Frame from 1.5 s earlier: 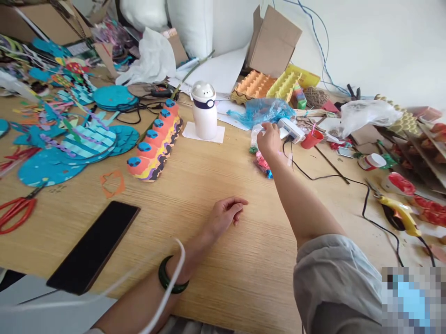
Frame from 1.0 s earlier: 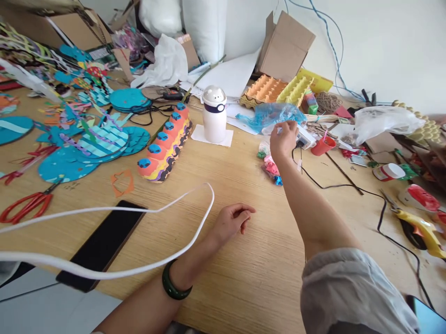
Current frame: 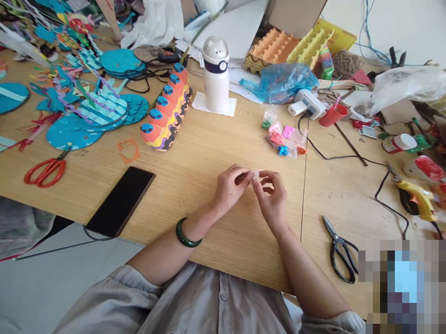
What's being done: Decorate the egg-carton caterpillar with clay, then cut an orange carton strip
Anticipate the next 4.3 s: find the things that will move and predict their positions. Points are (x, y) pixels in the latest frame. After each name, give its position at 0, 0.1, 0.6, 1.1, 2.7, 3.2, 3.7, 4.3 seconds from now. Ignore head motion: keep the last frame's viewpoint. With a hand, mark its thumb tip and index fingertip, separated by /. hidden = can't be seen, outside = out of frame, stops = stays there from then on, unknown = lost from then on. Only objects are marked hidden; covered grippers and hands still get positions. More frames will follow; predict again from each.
left hand: (254, 173)/(254, 175) (255, 177)/(257, 177) (252, 180)/(256, 175) (256, 183)/(258, 176) (257, 180)/(257, 177) (256, 183)/(262, 174) (250, 179)/(257, 173) (250, 178)/(247, 158)

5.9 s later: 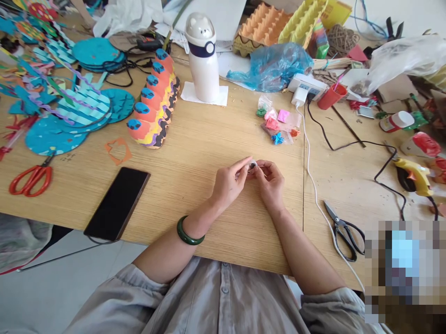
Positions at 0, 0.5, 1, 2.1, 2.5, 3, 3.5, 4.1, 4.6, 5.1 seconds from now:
left hand: (251, 166)/(253, 157) (254, 166)/(253, 163) (254, 165)/(253, 162) (250, 159)/(244, 161) (252, 161)/(245, 161) (250, 160)/(244, 161) (256, 167)/(257, 159) (252, 166)/(252, 165) (255, 167)/(251, 174) (258, 168)/(253, 175)
right hand: (254, 165)/(256, 165) (257, 165)/(256, 165) (255, 166)/(255, 165) (257, 172)/(247, 166) (257, 173)/(245, 165) (259, 168)/(256, 164) (258, 165)/(257, 166) (252, 171)/(256, 164) (254, 169)/(253, 172) (257, 169)/(257, 179)

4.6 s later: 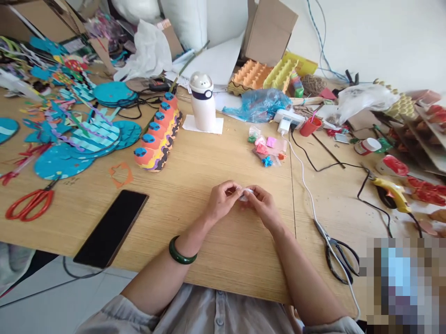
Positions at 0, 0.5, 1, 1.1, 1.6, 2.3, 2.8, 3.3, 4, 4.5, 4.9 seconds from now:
left hand: (246, 189)/(242, 195) (248, 189)/(245, 196) (243, 188)/(247, 185) (243, 188)/(246, 183) (244, 191)/(246, 190) (245, 187)/(241, 195) (243, 183)/(241, 192) (243, 185)/(246, 184) (244, 186)/(246, 176) (243, 191)/(248, 181) (244, 193)/(251, 185)

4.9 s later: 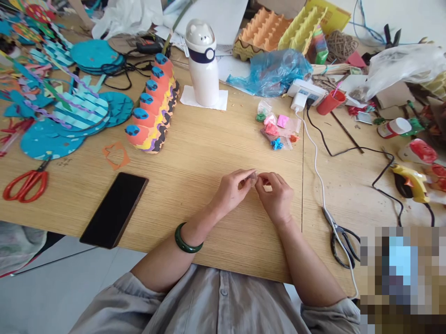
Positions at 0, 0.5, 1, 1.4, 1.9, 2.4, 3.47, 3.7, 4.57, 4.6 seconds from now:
left hand: (251, 179)/(259, 171) (249, 173)/(252, 172) (249, 175)/(253, 172) (253, 181)/(254, 180) (248, 180)/(251, 182) (249, 179)/(253, 181) (248, 175)/(253, 176) (248, 174)/(250, 171) (245, 175)/(242, 176) (244, 175)/(242, 176)
right hand: (261, 177)/(257, 181) (257, 175)/(256, 171) (252, 177)/(257, 178) (251, 179)/(259, 181) (258, 181)/(263, 184) (257, 181)/(261, 184) (257, 177)/(257, 174) (258, 176)/(260, 178) (257, 180)/(259, 180) (257, 181)/(258, 180)

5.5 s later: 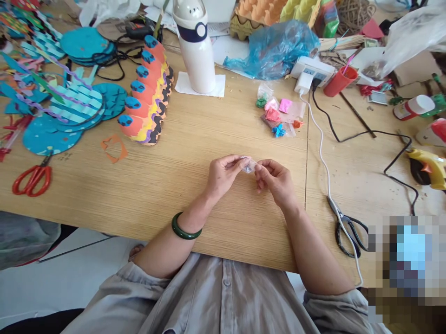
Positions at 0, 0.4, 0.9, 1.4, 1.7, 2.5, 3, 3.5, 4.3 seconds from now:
small clear plastic bag of dark clay: (249, 165) (248, 167) (246, 170) (249, 174) (247, 172) (260, 121) stops
left hand: (252, 160)/(252, 161) (253, 164)/(251, 166) (248, 157)/(247, 170) (255, 167)/(251, 175) (246, 156)/(245, 173) (243, 157)/(246, 154) (244, 156)/(240, 157) (243, 165)/(249, 157) (248, 168)/(256, 164)
right hand: (256, 163)/(257, 169) (252, 166)/(254, 171) (252, 168)/(253, 175) (251, 169)/(254, 176) (252, 165)/(255, 174) (256, 143)/(252, 143) (246, 150)/(241, 149) (265, 109)/(260, 109) (271, 42)/(277, 21)

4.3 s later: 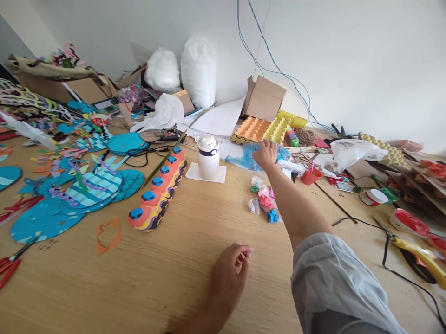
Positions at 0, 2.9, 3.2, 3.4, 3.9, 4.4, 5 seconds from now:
orange egg carton tray: (252, 130) hidden (296, 129) (294, 143) (288, 186) (279, 256) (275, 258)
left hand: (244, 259)/(252, 253) (246, 262)/(255, 259) (246, 261)/(255, 258) (244, 263)/(255, 257) (249, 253)/(250, 246) (238, 221)/(257, 231) (243, 264)/(249, 242)

